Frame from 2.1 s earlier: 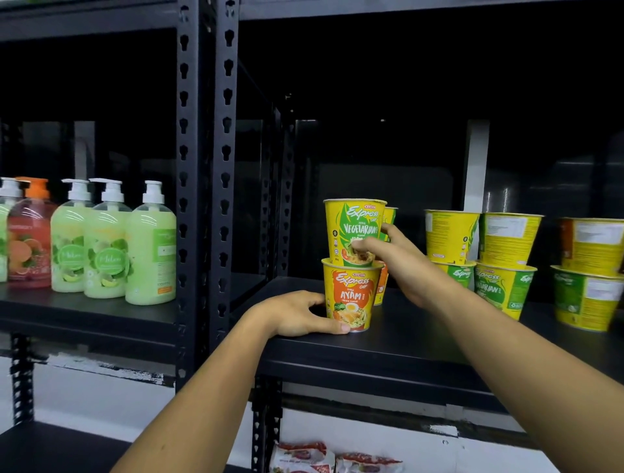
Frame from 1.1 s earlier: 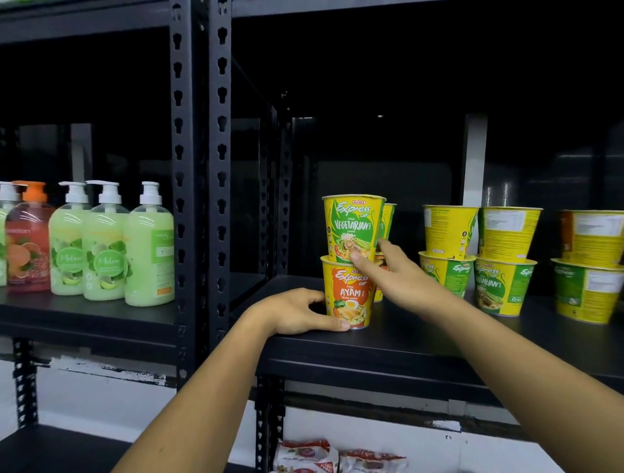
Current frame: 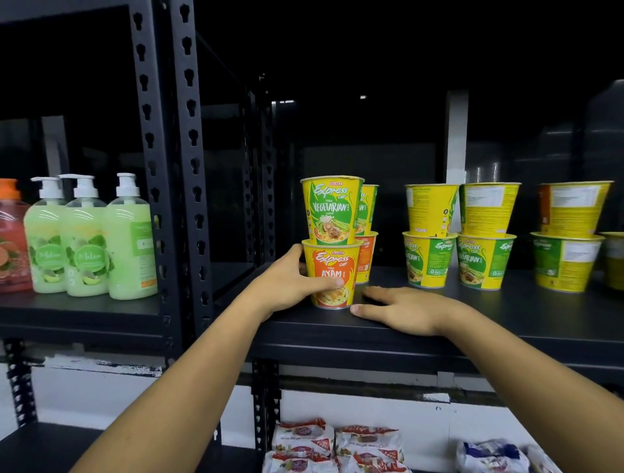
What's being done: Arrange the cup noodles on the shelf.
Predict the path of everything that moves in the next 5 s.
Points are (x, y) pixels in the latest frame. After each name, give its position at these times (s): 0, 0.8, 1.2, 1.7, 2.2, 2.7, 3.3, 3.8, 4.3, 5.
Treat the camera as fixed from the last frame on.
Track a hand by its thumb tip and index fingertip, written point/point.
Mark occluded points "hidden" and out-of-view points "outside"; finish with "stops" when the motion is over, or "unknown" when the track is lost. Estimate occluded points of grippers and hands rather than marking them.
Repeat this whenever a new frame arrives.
green vegetarian noodle cup: (331, 210) (304, 208) stops
orange Ayam noodle cup: (331, 276) (307, 256) (306, 253) (304, 251) (307, 250) (310, 251) (310, 257) stops
green vegetarian noodle cup: (367, 209) (367, 209) (367, 209) (367, 209) (367, 209) (367, 209) (350, 210) (350, 209) (349, 212) (358, 213)
orange Ayam noodle cup: (366, 257) (366, 257) (366, 257) (366, 257) (366, 257) (366, 257) (350, 256) (350, 258) (349, 276) (356, 274)
left hand: (344, 283)/(323, 252) (314, 266)/(293, 243) (312, 265)/(294, 243) (308, 262)/(285, 222) (310, 261)/(291, 224) (308, 267)/(280, 240) (325, 292)/(318, 287) (325, 292)/(317, 288) (323, 293)/(316, 282) (349, 294)/(343, 246)
right hand: (350, 304)/(358, 286) (351, 303)/(358, 288) (352, 303)/(358, 287) (352, 303)/(358, 286) (352, 304)/(358, 286) (354, 303)/(359, 287) (341, 269)/(359, 258) (337, 259)/(372, 243) (356, 283)/(359, 260) (355, 304)/(358, 285)

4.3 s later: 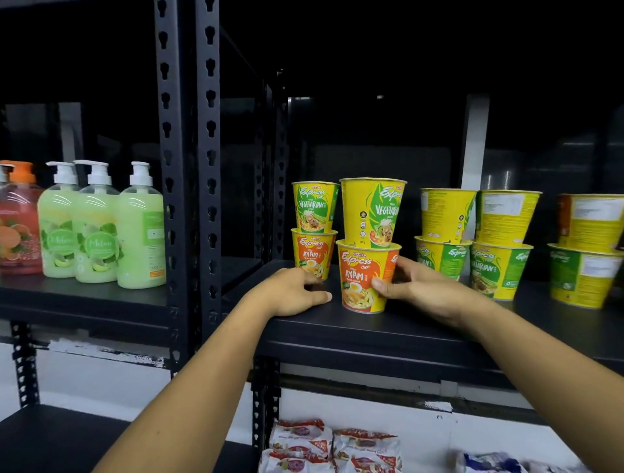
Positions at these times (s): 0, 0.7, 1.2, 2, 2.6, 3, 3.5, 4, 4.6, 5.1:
orange Ayam noodle cup: (367, 278) (366, 277) (362, 278) (362, 279) (363, 278) (363, 278) (363, 278) (361, 278) (366, 270) (363, 261)
left hand: (331, 293)/(324, 282) (359, 296)/(354, 247) (367, 285)/(346, 242) (371, 228)/(346, 205) (374, 230)/(347, 203) (374, 231)/(347, 203) (372, 233)/(347, 205) (341, 303)/(334, 269) (344, 304)/(328, 288) (344, 304)/(329, 289)
right hand: (367, 285)/(370, 262) (365, 306)/(368, 288) (363, 308)/(373, 280) (366, 299)/(371, 277) (364, 299)/(369, 278) (365, 299)/(370, 278) (365, 299)/(370, 279) (369, 298)/(376, 276) (355, 281)/(372, 257) (350, 270)/(365, 260)

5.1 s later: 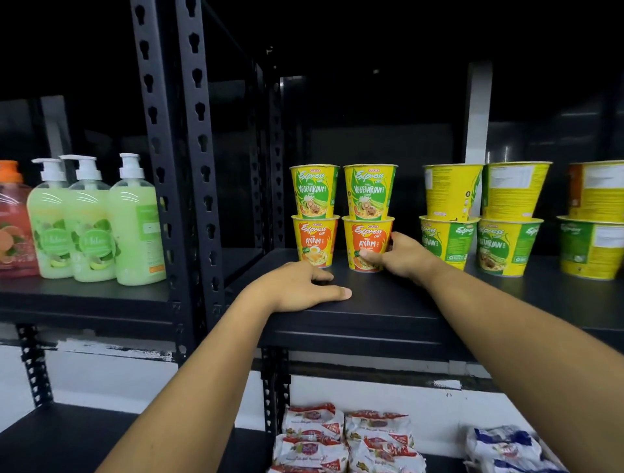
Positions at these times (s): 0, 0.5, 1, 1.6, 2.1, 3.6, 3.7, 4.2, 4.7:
green vegetarian noodle cup: (451, 191) (451, 191) (451, 191) (451, 191) (451, 191) (456, 193) (468, 193) (487, 193) (491, 193)
green vegetarian noodle cup: (449, 241) (449, 241) (449, 241) (449, 241) (449, 241) (465, 249) (480, 255) (498, 265) (504, 266)
left hand: (351, 289)/(334, 275) (350, 289)/(335, 274) (351, 289)/(335, 274) (349, 289)/(334, 275) (349, 289)/(335, 275) (484, 247)/(434, 223) (495, 251)/(444, 224) (497, 288)/(457, 235) (517, 294)/(469, 238)
right hand: (355, 255)/(369, 243) (357, 252)/(377, 237) (358, 251)/(375, 235) (358, 254)/(376, 241) (365, 276)/(375, 269) (506, 288)/(492, 277) stops

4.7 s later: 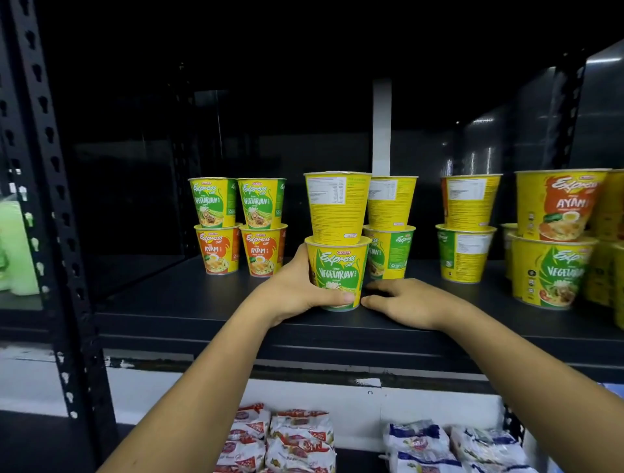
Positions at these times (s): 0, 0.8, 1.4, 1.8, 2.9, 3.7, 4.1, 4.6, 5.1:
green vegetarian noodle cup: (337, 274) (336, 275) (336, 274) (336, 275) (336, 275) (338, 275) (338, 261) (338, 255) (337, 253)
left hand: (353, 300)/(331, 247) (348, 299)/(327, 247) (349, 299)/(328, 248) (348, 299)/(327, 250) (348, 294)/(326, 244) (345, 275)/(320, 225) (347, 261)/(327, 226) (346, 255)/(325, 226) (347, 253)/(323, 232)
right hand: (361, 295)/(362, 283) (338, 217)/(343, 200) (335, 214)/(342, 198) (332, 215)/(354, 191) (352, 254)/(362, 225) (372, 304)/(374, 286) stops

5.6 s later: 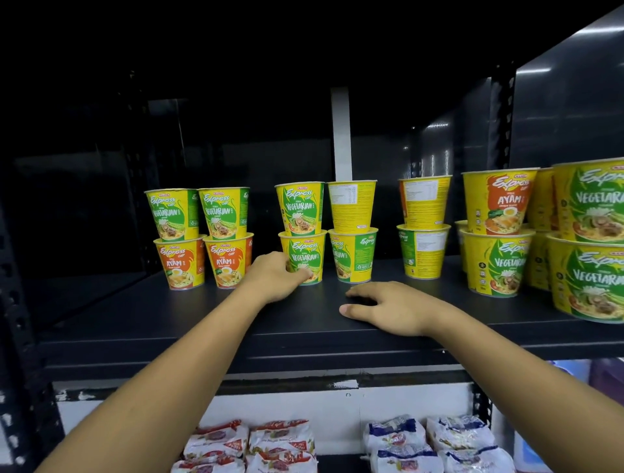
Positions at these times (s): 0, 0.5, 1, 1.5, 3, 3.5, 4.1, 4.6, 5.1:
green vegetarian noodle cup: (353, 256) (353, 256) (351, 256) (357, 262) (351, 282) stops
left hand: (311, 267)/(300, 267) (333, 300)/(330, 291) (329, 297)/(328, 293) (326, 290)/(327, 291) (365, 232)/(334, 200) (335, 216)/(309, 193) (357, 213)/(301, 184) (345, 221)/(310, 190) (342, 224)/(328, 202)
right hand: (341, 305)/(345, 291) (342, 305)/(355, 293) (340, 258)/(392, 224) (346, 256)/(378, 228) (338, 299)/(343, 262) stops

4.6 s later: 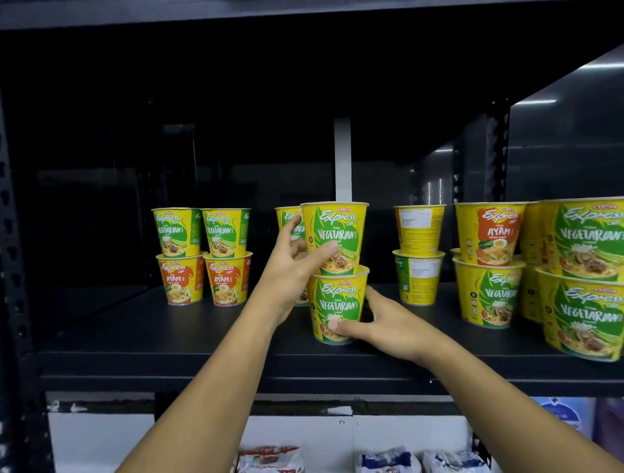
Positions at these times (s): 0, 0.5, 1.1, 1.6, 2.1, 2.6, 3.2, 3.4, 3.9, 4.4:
green vegetarian noodle cup: (302, 295) (302, 295) (302, 295) (302, 295) (302, 295) (302, 295) (302, 295) (291, 277) stops
green vegetarian noodle cup: (334, 237) (335, 238) (350, 236) (348, 232) (348, 230) (347, 230) (346, 230) stops
green vegetarian noodle cup: (337, 306) (338, 307) (352, 296) (350, 281) (349, 279) (348, 279) stops
left hand: (336, 247)/(306, 215) (333, 249)/(323, 227) (337, 321)/(315, 284) (336, 325)/(316, 311) (333, 324)/(316, 308) (333, 323)/(317, 309) (311, 296)/(297, 302) (301, 289)/(272, 274) (312, 284)/(287, 265) (308, 285)/(284, 268)
right hand: (328, 321)/(336, 286) (327, 322)/(338, 285) (342, 317)/(352, 291) (346, 301)/(347, 284) (344, 295)/(361, 276) (344, 293)/(359, 275) (343, 293)/(357, 278) stops

